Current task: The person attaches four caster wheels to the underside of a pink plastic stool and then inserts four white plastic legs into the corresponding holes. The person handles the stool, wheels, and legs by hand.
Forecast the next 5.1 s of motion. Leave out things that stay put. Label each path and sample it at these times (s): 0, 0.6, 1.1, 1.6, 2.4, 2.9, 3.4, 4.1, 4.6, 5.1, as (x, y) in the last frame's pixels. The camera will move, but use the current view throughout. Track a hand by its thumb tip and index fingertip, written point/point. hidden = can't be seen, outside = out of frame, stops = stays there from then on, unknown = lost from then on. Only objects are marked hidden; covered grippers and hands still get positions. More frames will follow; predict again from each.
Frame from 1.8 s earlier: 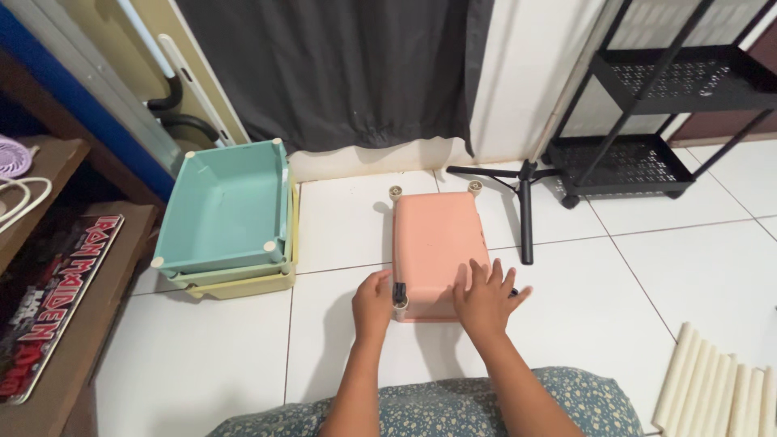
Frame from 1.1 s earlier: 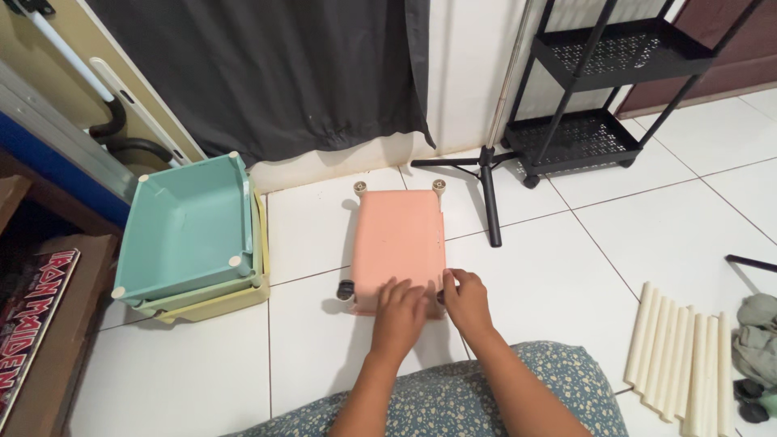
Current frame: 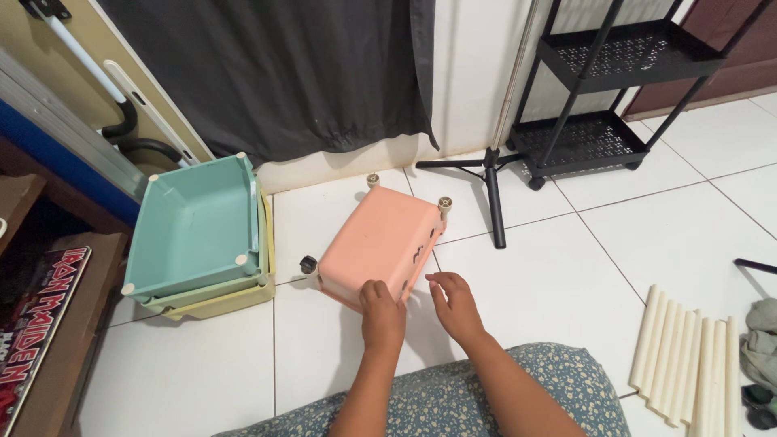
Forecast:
pink plastic stool tray: (380, 246) (392, 251) (392, 258) (395, 257) (398, 259) (399, 263) (400, 267) (398, 268) (398, 267) (398, 279)
left hand: (402, 301)/(383, 286) (376, 313)/(372, 285) (363, 310)/(365, 285) (405, 310)/(407, 276) (408, 305)/(410, 283) (410, 306)/(408, 285) (419, 304)/(412, 283) (431, 307)/(430, 280) (433, 307)/(431, 280) (446, 291)/(443, 267)
right hand: (433, 282)/(428, 277) (433, 286)/(431, 266) (441, 286)/(443, 261) (440, 287)/(444, 261) (445, 284)/(454, 261) (454, 281)/(463, 264) (457, 281)/(464, 267) (446, 288)/(447, 263) stops

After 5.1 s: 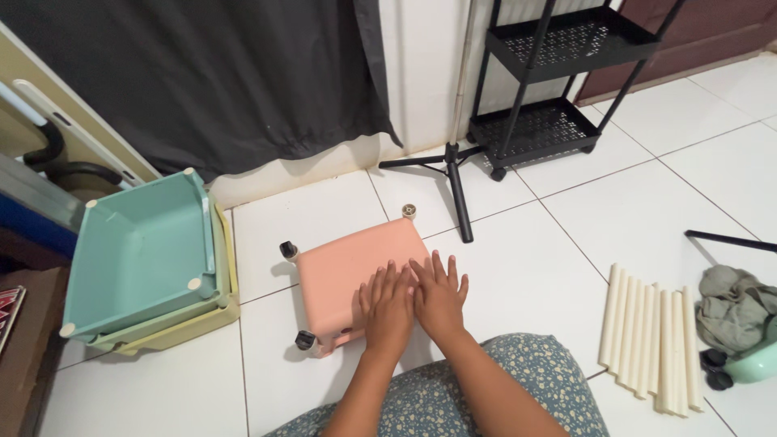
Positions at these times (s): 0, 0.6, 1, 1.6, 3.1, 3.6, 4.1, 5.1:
black caster wheel: (719, 380) (719, 380) (719, 380) (716, 394) (629, 291) (544, 256) (472, 247) (436, 276)
left hand: (410, 292)/(406, 269) (491, 283)/(486, 257) (614, 319)/(610, 289) (724, 387)/(736, 353) (630, 298)/(621, 281) (554, 258)/(535, 255) (480, 251)/(467, 245) (415, 289)/(410, 267)
right hand: (415, 289)/(412, 262) (491, 282)/(496, 250) (618, 321)/(637, 291) (710, 403)/(722, 388) (623, 296)/(631, 284) (545, 268)/(554, 254) (475, 252)/(480, 239) (435, 282)/(437, 265)

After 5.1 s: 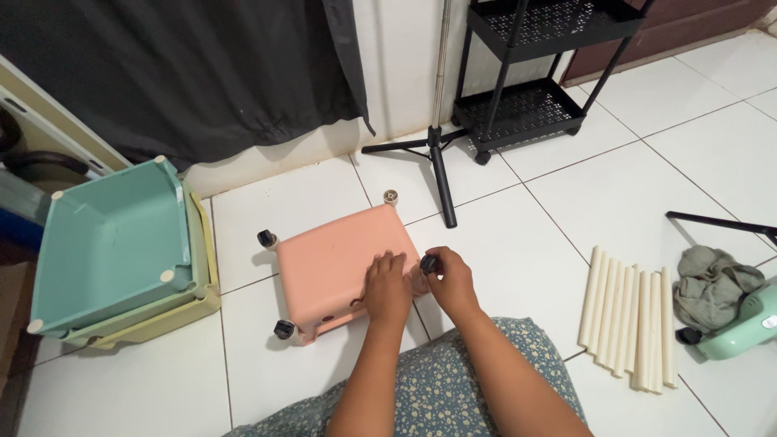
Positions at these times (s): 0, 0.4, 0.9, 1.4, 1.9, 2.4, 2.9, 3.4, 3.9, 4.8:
left hand: (408, 277)/(402, 255) (406, 276)/(401, 254) (407, 276)/(401, 255) (406, 276)/(401, 254) (421, 265)/(416, 254) (432, 265)/(423, 257) (435, 261)/(418, 266) (434, 258)/(420, 260) (432, 259)/(422, 269) (421, 270)/(418, 268)

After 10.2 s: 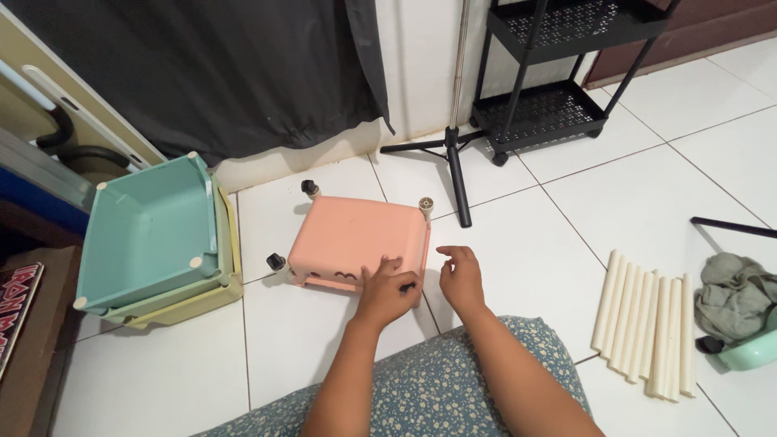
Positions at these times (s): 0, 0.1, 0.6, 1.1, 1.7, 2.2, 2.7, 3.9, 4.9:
black caster wheel: (407, 286) (406, 284) hidden hidden (344, 296) (346, 306) (349, 302) hidden hidden
left hand: (419, 290)/(416, 285) (420, 286)/(416, 280) (421, 273)/(418, 269) (390, 290)/(397, 290) (357, 296)/(356, 286) (354, 290)/(351, 297) (347, 282)/(347, 294) (348, 275)/(345, 286) (349, 277)/(346, 286)
right hand: (449, 265)/(440, 250) (447, 265)/(438, 251) (443, 265)/(436, 249) (443, 265)/(439, 243) (406, 268)/(407, 248) (355, 299)/(348, 284) (356, 309)/(348, 294) (359, 311)/(349, 287) (361, 305)/(354, 286)

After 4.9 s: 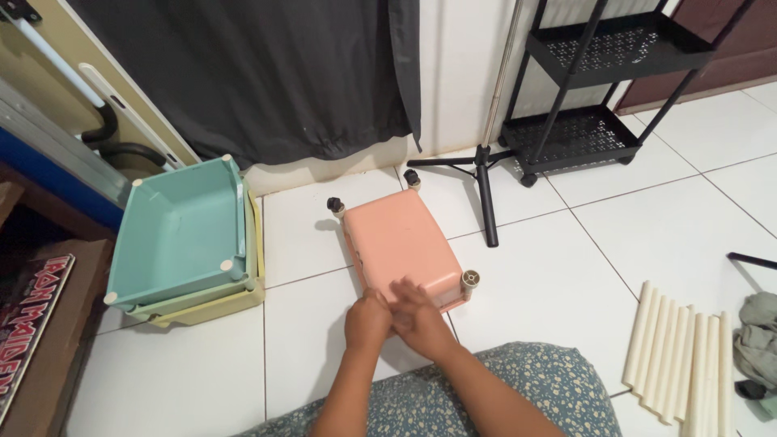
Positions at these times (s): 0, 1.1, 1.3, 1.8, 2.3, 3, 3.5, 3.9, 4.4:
left hand: (379, 292)/(374, 301) (373, 293)/(360, 292) (372, 293)/(362, 294) (407, 290)/(397, 282) (523, 290)/(519, 268) (728, 396)/(741, 365) (700, 405)/(718, 382) (698, 405)/(713, 383) (699, 401)/(712, 386)
right hand: (392, 323)/(385, 302) (450, 290)/(451, 269) (447, 290)/(448, 265) (455, 292)/(453, 260) (522, 292)/(525, 256) (733, 398)/(764, 381) (743, 410)/(748, 383) (748, 409)/(746, 388) (745, 415)/(747, 385)

